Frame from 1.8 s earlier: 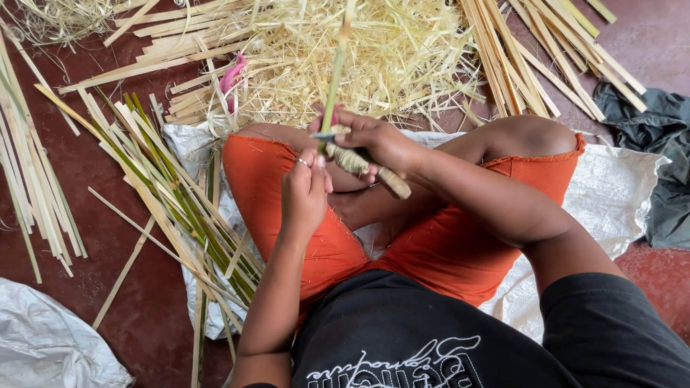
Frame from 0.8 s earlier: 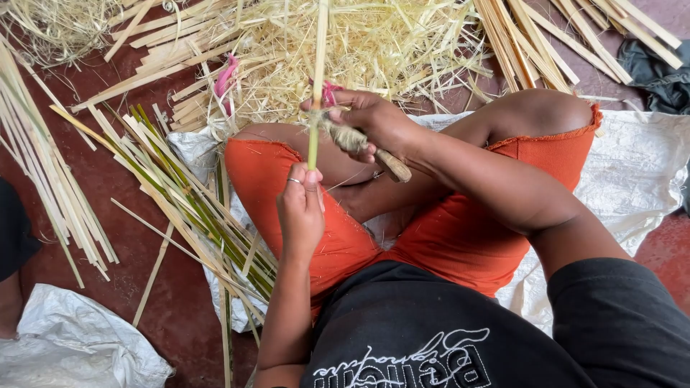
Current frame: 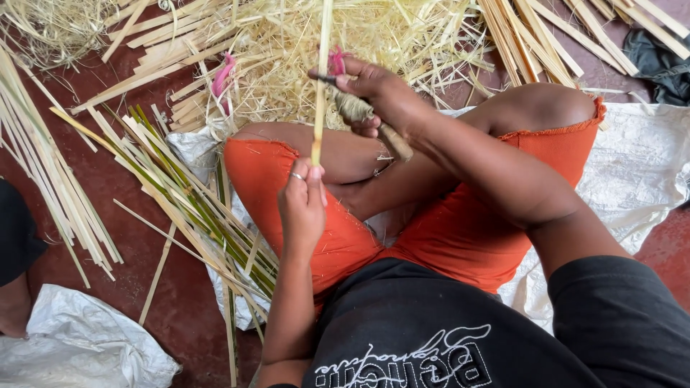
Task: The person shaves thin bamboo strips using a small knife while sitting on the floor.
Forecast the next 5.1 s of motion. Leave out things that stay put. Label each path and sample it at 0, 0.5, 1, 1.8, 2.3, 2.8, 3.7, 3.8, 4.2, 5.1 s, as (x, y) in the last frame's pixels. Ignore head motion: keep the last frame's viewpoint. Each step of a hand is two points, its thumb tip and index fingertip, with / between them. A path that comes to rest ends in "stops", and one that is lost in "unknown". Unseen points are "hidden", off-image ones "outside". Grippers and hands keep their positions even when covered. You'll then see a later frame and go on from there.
small knife with wrapped wooden handle: (360, 112) (350, 158) (373, 105) (360, 116) (390, 69) (409, 34) (338, 156) (342, 147) (345, 146) (343, 138)
thin bamboo strip: (322, 75) (325, 65) (349, 89) (336, 79) (347, 100) (273, 94) (321, 64) (322, 73) (318, 80) (296, 131)
left hand: (310, 167)/(320, 172) (309, 156)/(320, 157) (327, 187)/(335, 190) (327, 168)/(327, 170) (320, 196)/(321, 196) (279, 193)/(286, 196) (303, 157)/(315, 160) (305, 160)/(315, 162) (303, 174)/(311, 176) (296, 211)/(303, 210)
right hand: (337, 87)/(315, 77) (324, 127)/(301, 120) (353, 72)/(332, 67) (342, 89)/(324, 75) (386, 47)/(374, 51) (384, 28)/(387, 14) (319, 132)/(303, 131) (326, 122)/(313, 120) (332, 120)/(312, 114) unknown

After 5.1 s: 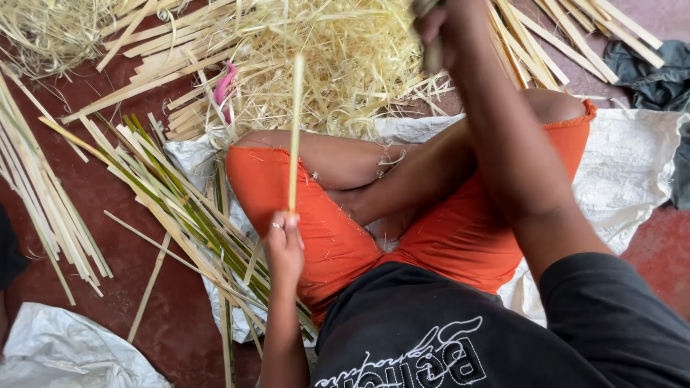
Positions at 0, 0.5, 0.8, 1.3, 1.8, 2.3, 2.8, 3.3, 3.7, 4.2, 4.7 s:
small knife with wrapped wooden handle: (343, 146) (341, 143) (341, 138) (358, 99) (349, 137) (422, 45) (384, 102) (370, 101) (343, 121) (342, 141) (348, 132)
thin bamboo strip: (295, 140) (309, 111) (314, 114) (334, 126) (329, 119) (354, 163) (296, 152) (305, 120) (321, 85) (320, 107) (321, 122)
left hand: (295, 218)/(302, 218) (312, 149)/(317, 139) (314, 146)/(319, 136) (329, 172)/(337, 164) (326, 168)/(334, 160) (331, 203)/(341, 202) (299, 156)/(312, 161) (301, 122)/(312, 113) (307, 111)/(319, 100) (312, 140)/(319, 128) (314, 152)/(323, 140)

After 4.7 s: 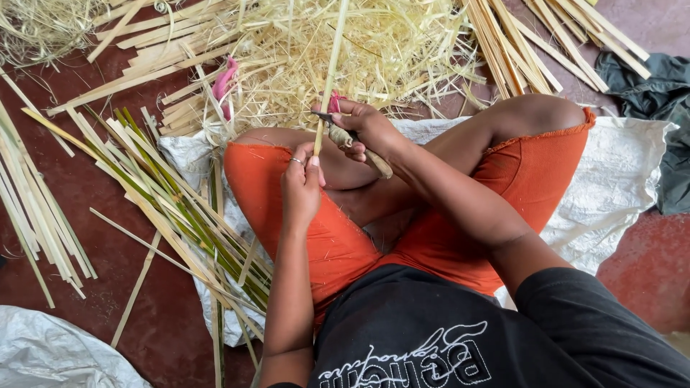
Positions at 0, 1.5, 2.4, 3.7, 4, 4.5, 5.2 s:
small knife with wrapped wooden handle: (347, 140) (344, 153) (359, 114) (362, 124) (407, 55) (346, 153) (444, 43)
thin bamboo strip: (320, 129) (304, 130) (315, 169) (321, 174) (290, 183) (303, 164) (302, 201)
left hand: (312, 160)/(321, 147) (299, 152)/(313, 155) (311, 190)/(319, 202) (311, 196)/(315, 194) (282, 210)/(292, 215) (300, 175)/(306, 181) (295, 224)/(300, 227)
right hand: (337, 117)/(321, 106) (328, 133)/(319, 102) (352, 83)/(334, 79) (361, 96)/(345, 85) (416, 16)/(399, 20) (335, 134)/(316, 107) (447, 20)/outside

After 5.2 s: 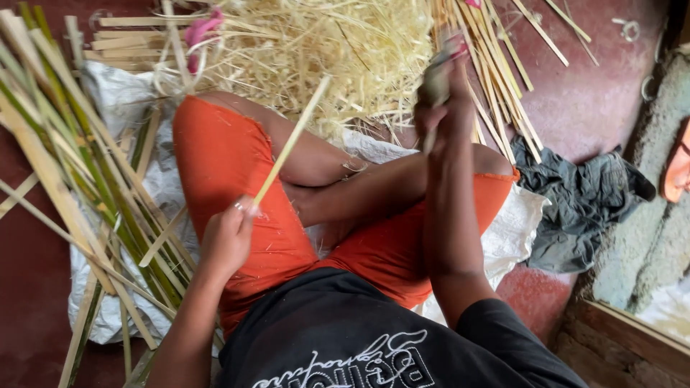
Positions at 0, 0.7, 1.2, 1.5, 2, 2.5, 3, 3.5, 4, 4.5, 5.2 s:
small knife with wrapped wooden handle: (436, 88) (324, 181) (339, 159) (426, 90) (321, 174) (409, 99) (332, 164) (326, 173) (373, 130) (339, 160) (331, 165)
thin bamboo strip: (264, 190) (293, 156) (291, 170) (253, 201) (287, 153) (279, 174) (301, 142) (281, 169) (296, 167) (305, 145) (294, 157)
left hand: (251, 212)/(255, 217) (294, 165)/(293, 156) (287, 182)/(290, 181) (250, 216)/(255, 215) (281, 161)/(292, 151) (276, 184)/(285, 170) (295, 150)/(304, 145) (296, 145)/(301, 155) (293, 170)/(299, 178) (302, 147)/(311, 148) (289, 162)/(299, 163)
right hand: (443, 71)/(448, 53) (317, 157)/(296, 135) (335, 138)/(320, 110) (447, 70)/(426, 69) (314, 150)/(295, 125) (411, 78)/(407, 56) (324, 148)/(309, 115) (322, 146)/(304, 127) (375, 102)/(364, 80) (333, 135)/(316, 113) (326, 141)/(310, 118)

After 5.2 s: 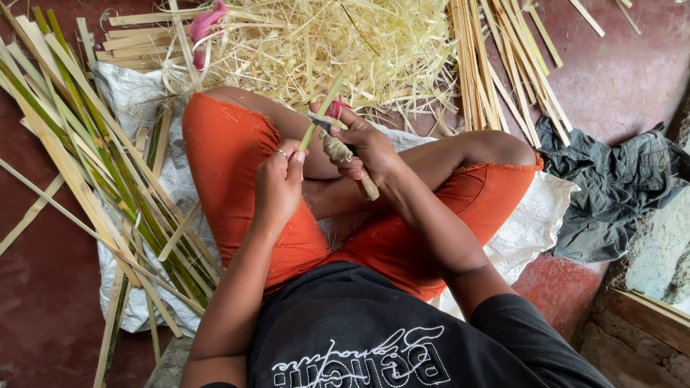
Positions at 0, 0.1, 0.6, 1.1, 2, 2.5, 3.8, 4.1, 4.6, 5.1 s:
small knife with wrapped wooden handle: (341, 153) (346, 149) (376, 115) (341, 142) (449, 59) (328, 148) (351, 137) (320, 155) (335, 128) (342, 127)
thin bamboo strip: (303, 144) (307, 144) (285, 148) (279, 128) (258, 175) (284, 143) (139, 90) (205, 57) (291, 57) (321, 109)
left hand: (298, 150)/(308, 151) (302, 150)/(310, 150) (280, 156)/(286, 158) (276, 136)/(283, 115) (263, 178)/(272, 161) (278, 149)/(290, 128) (260, 102)/(252, 97) (260, 83)/(177, 52) (277, 114)/(293, 105) (294, 141)/(306, 151)
right hand: (335, 128)/(319, 103) (338, 125)/(323, 99) (377, 90)/(368, 56) (340, 117)/(326, 92) (477, 21)/outside (320, 125)/(301, 98) (339, 113)/(336, 119) (316, 127)/(311, 126) (332, 104)/(331, 74) (337, 101)/(322, 88)

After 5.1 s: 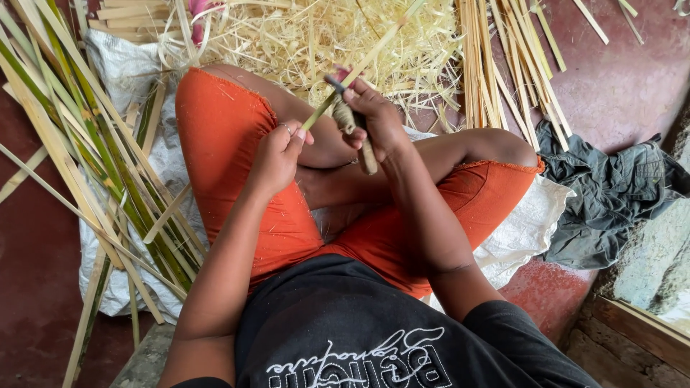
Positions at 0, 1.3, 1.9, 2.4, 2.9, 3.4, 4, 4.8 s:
small knife with wrapped wooden handle: (349, 121) (342, 129) (324, 154) (321, 155) (327, 158) (327, 160) (327, 161) (328, 166)
thin bamboo strip: (329, 101) (318, 113) (306, 106) (309, 111) (312, 113) (310, 115) (313, 117) (313, 122)
left hand: (300, 132)/(311, 143) (301, 147)/(313, 150) (305, 133)/(310, 137) (307, 131)/(308, 139) (304, 127)/(310, 135) (307, 131)/(302, 149) (308, 129)/(306, 138) (313, 133)/(307, 147)
right hand: (346, 94)/(331, 80) (335, 108)/(321, 87) (316, 136)/(300, 114) (314, 130)/(305, 122) (319, 137)/(301, 111) (319, 138)/(302, 113) (317, 141)/(300, 117) (318, 143)/(303, 120)

